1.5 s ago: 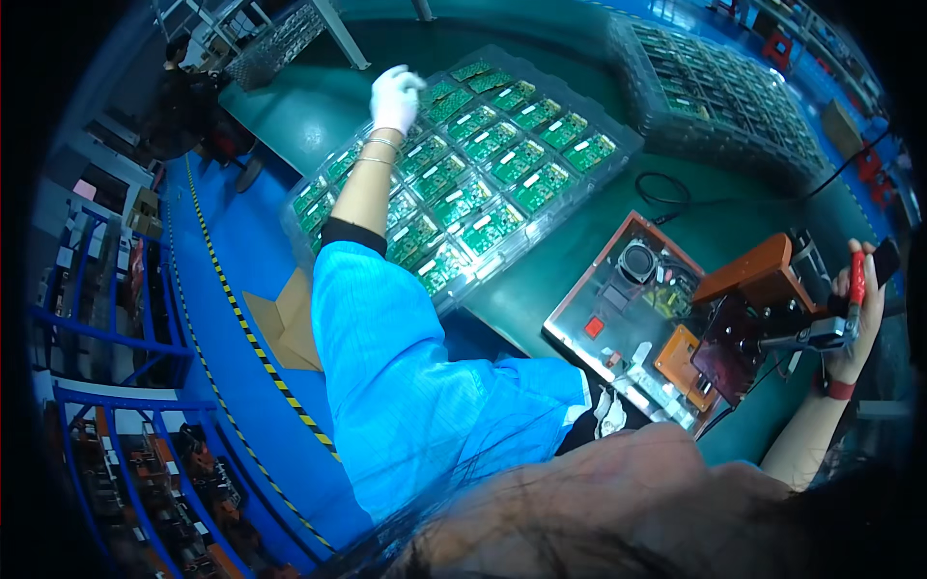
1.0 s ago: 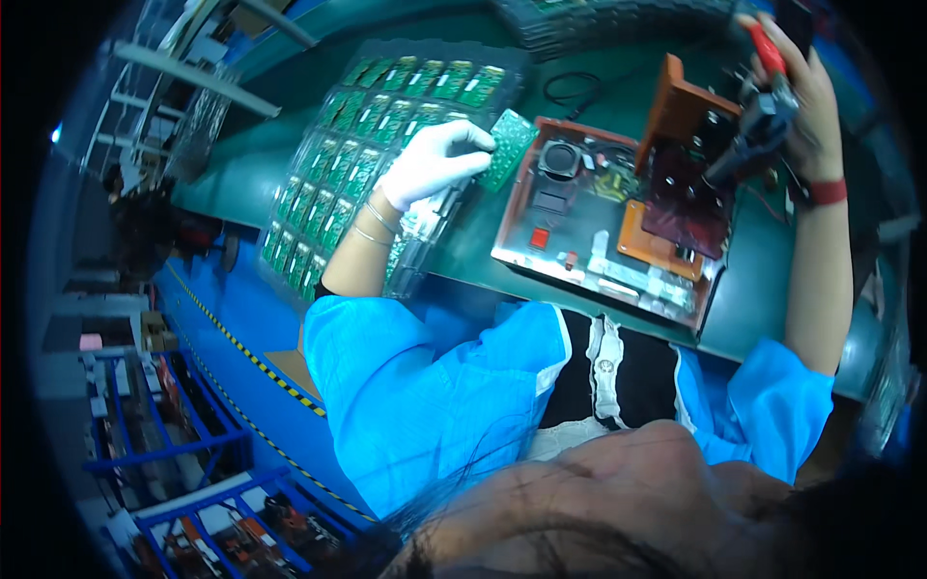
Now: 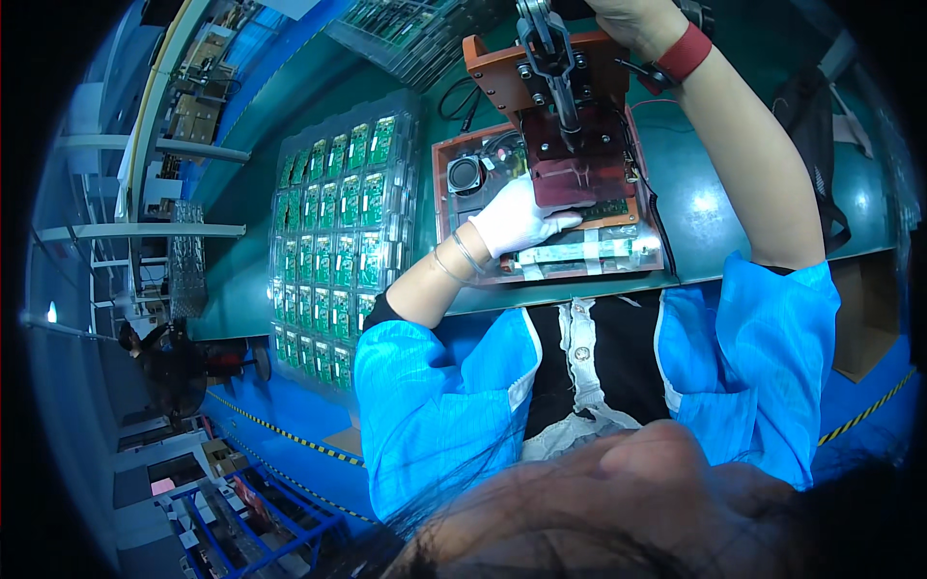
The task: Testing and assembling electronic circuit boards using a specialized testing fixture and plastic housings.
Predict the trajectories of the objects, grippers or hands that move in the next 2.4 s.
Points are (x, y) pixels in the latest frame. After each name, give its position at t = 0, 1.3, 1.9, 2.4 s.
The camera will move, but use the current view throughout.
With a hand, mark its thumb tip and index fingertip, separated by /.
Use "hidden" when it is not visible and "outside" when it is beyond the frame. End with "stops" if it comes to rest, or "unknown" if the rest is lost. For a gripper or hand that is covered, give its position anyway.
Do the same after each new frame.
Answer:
toggle clamp lever with red handle: hidden (576, 15) (589, 141) (589, 141)
black remote control: hidden outside (667, 281) (675, 237)
left hand: (573, 224)/(585, 201) (493, 246)/(486, 207) (474, 239)/(466, 198) (464, 231)/(459, 197)
right hand: outside (585, 22)/outside (637, 262)/(642, 247) (652, 253)/(654, 220)

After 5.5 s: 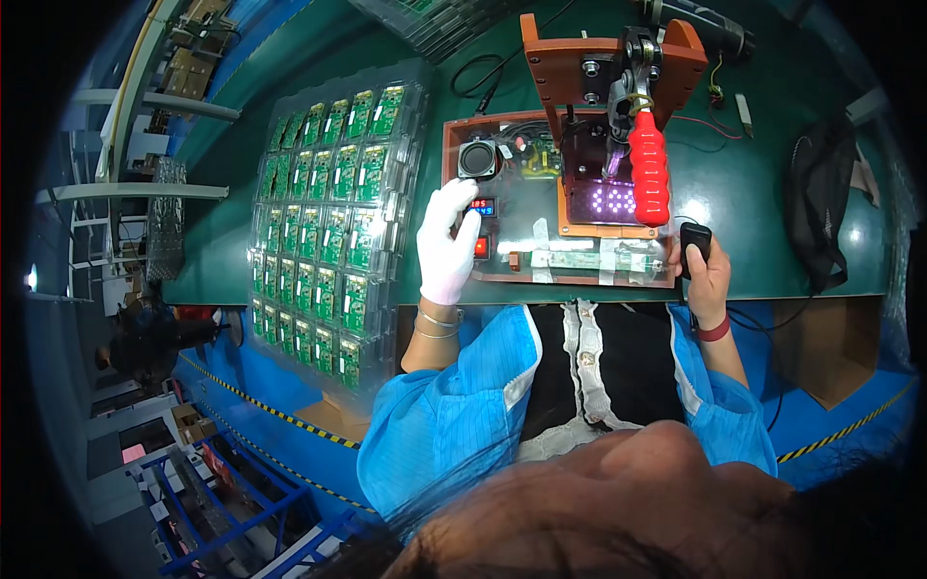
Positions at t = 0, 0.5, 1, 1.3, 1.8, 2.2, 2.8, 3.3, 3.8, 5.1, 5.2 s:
toggle clamp lever with red handle: (647, 169) (647, 169) (647, 169) (647, 169) (647, 169) (647, 169) (635, 155) hidden hidden hidden hidden
black remote control: (695, 246) (698, 247) (702, 248) (700, 249) (684, 255) (691, 253) (674, 201) hidden hidden (774, 140) (743, 160)

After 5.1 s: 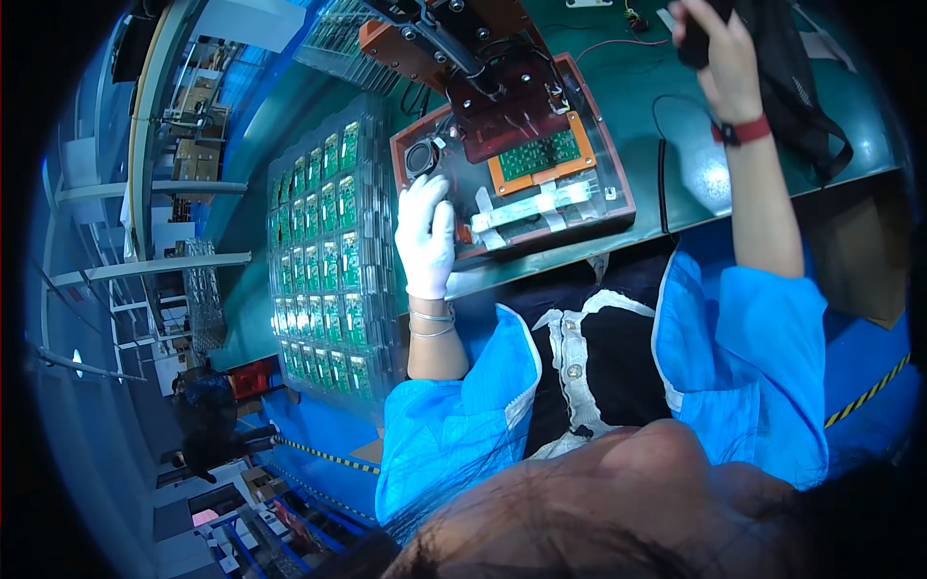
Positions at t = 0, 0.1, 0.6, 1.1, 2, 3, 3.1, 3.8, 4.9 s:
black remote control: (702, 29) (690, 69) (651, 127) (669, 122) (669, 122) hidden hidden hidden hidden
small white USB stick: (666, 19) (666, 19) (666, 19) (674, 18) (675, 37) (622, 115) (621, 115) (617, 117) hidden
left hand: (446, 213)/(446, 188) (431, 213)/(433, 191) (426, 217)/(432, 195) (426, 219)/(433, 197) (427, 228)/(432, 203) (429, 226)/(440, 201) (428, 226)/(439, 201) (433, 234)/(438, 205) (509, 228)/(496, 181)
right hand: outside (663, 53)/(662, 55) (642, 136)/(654, 113) (668, 17)/(675, 14) (673, 41)/(668, 31) (614, 123)/(601, 109) (612, 123)/(598, 108) (608, 126)/(596, 117) (601, 128)/(589, 117)

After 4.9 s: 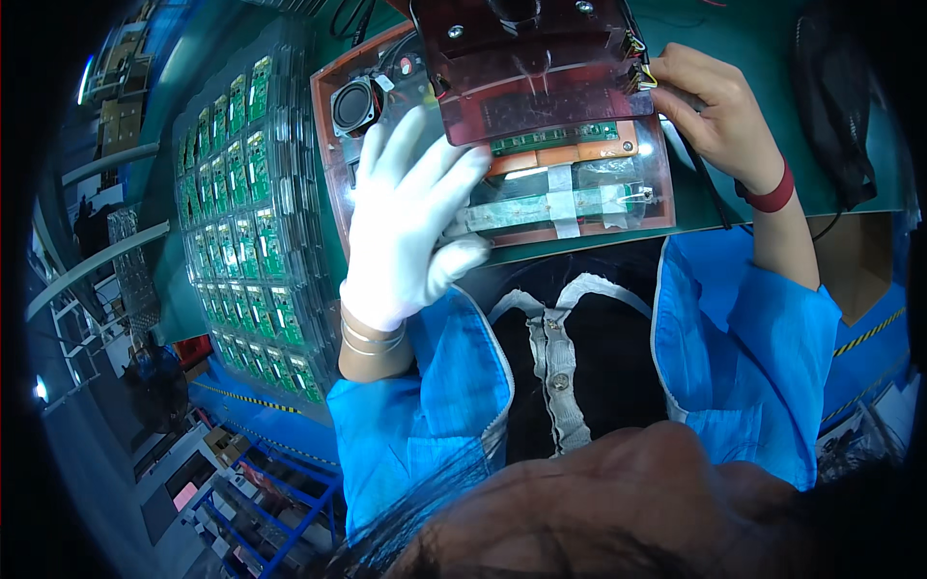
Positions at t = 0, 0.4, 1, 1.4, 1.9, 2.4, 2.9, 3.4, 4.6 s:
left hand: (497, 226)/(476, 145) (533, 234)/(510, 145) stops

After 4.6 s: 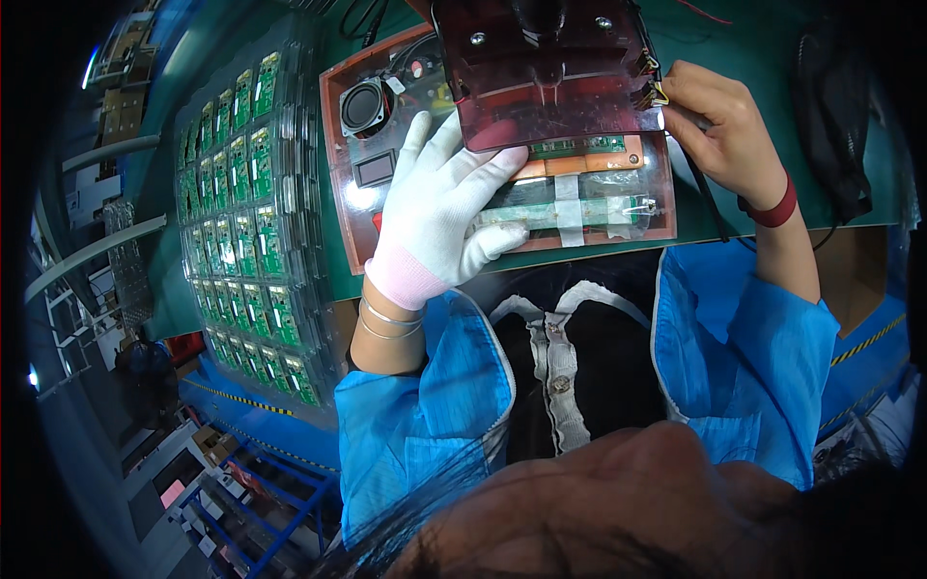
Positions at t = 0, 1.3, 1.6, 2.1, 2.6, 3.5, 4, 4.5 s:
right hand: (650, 110)/(638, 92) (660, 130)/(642, 110) stops

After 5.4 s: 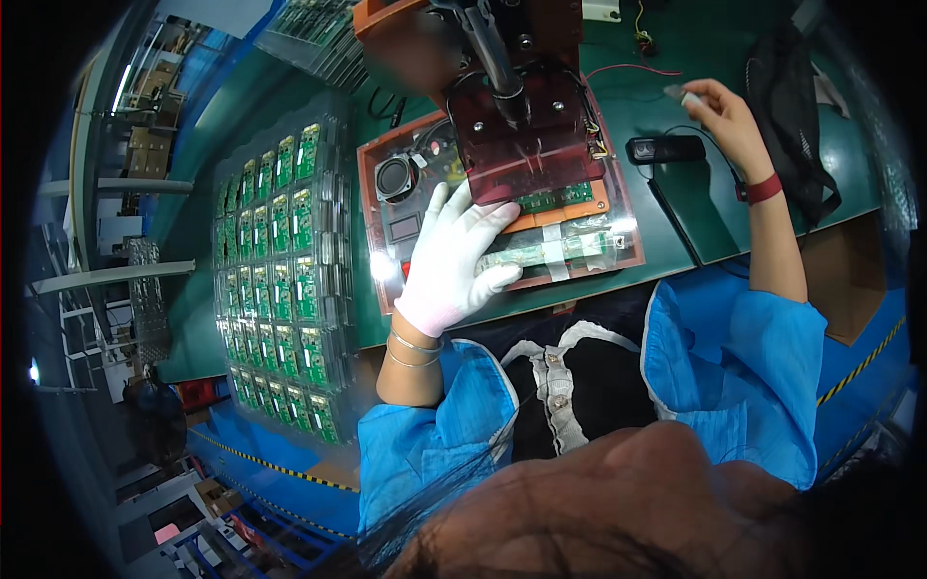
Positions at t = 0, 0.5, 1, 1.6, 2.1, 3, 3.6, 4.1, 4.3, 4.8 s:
toggle clamp lever with red handle: hidden hidden hidden hidden hidden (555, 63) (570, 132) stops
black remote control: (666, 149) (666, 149) (654, 140) (674, 120) (766, 1) (619, 155) (698, 198) (667, 230) (677, 218) (665, 227)
left hand: (532, 277)/(512, 210) (530, 269)/(509, 206) (533, 264)/(510, 203) (535, 264)/(514, 195) (494, 273)/(485, 216) (405, 255)/(384, 222) (402, 250)/(380, 203) (395, 260)/(383, 223) stops
right hand: (689, 107)/(679, 94) (693, 113)/(688, 99) (659, 151)/(659, 126) (663, 120)/(669, 115) outside (562, 163)/(520, 105) (659, 212)/(654, 169) (640, 248)/(631, 204) (640, 246)/(639, 191) (635, 254)/(629, 210)

